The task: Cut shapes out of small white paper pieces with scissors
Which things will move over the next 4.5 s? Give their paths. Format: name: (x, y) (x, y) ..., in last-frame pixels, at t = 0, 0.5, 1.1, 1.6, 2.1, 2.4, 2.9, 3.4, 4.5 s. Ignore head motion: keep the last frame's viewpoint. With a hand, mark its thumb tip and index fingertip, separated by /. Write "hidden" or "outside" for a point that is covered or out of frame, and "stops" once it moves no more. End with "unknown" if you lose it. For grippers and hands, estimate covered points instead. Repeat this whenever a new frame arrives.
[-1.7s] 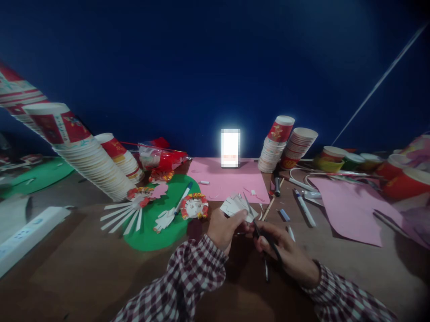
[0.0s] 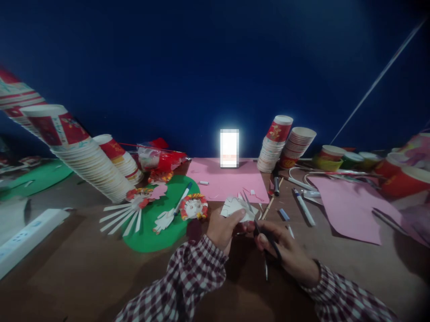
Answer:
left hand: (248, 209)/(246, 211) (248, 210)/(247, 212) (248, 211)/(246, 212) (248, 211)/(246, 211) (249, 211)/(247, 211) (249, 210)/(247, 211) (250, 211)/(247, 211) (239, 200)/(247, 209) (245, 208)/(246, 213)

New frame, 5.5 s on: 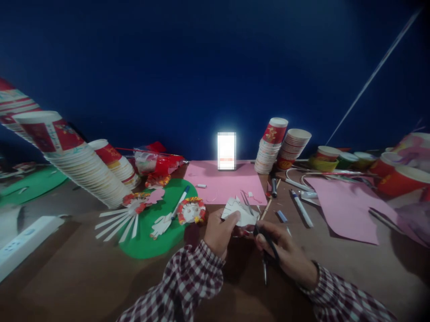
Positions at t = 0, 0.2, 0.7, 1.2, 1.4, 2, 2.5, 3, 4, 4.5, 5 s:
white paper cutout: (240, 212) (240, 212) (239, 211) (238, 211) (237, 211) (245, 218) (257, 230) (253, 219) (253, 214) (252, 215) (249, 215)
black-handled scissors: (257, 229) (257, 229) (256, 229) (256, 228) (262, 221) (271, 217) (279, 208) (277, 208) (273, 217) stops
left hand: (242, 211)/(243, 216) (242, 211)/(244, 216) (242, 211)/(242, 217) (240, 211)/(242, 215) (240, 210)/(241, 214) (249, 216)/(250, 217) (261, 230)/(261, 231) (257, 222)/(258, 222) (255, 224)/(252, 213) stops
right hand: (255, 236)/(251, 239) (256, 237)/(249, 235) (255, 238)/(252, 240) (255, 237)/(251, 240) (260, 227)/(253, 224) (262, 225)/(261, 210) (274, 213)/(270, 202) (272, 213)/(266, 203) (261, 225)/(262, 205) stops

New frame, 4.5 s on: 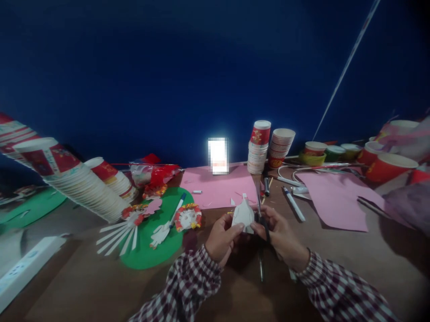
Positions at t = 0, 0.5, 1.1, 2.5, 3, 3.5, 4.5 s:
white paper cutout: (243, 216) (241, 216) (239, 214) (240, 215) (240, 216) (253, 227) (239, 215)
left hand: (246, 224)/(243, 216) (246, 223)/(243, 215) (243, 222)/(241, 214) (244, 223)/(242, 212) (244, 224)/(244, 213) (254, 238)/(252, 230) (242, 222)/(240, 214)
right hand: (250, 226)/(249, 207) (251, 224)/(250, 208) (252, 225)/(250, 209) (249, 227)/(249, 212) (254, 220)/(250, 209) (262, 214)/(254, 205) (260, 215)/(252, 207)

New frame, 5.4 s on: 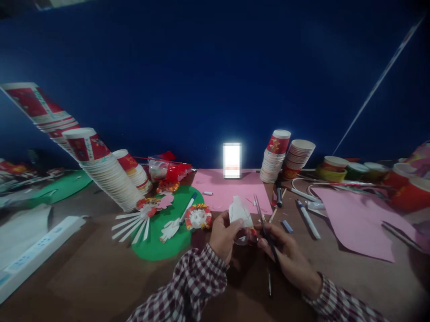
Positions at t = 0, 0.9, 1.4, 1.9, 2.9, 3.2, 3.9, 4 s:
black-handled scissors: (264, 230) (258, 236) stops
right hand: (259, 241)/(254, 228) (254, 250)/(248, 233) stops

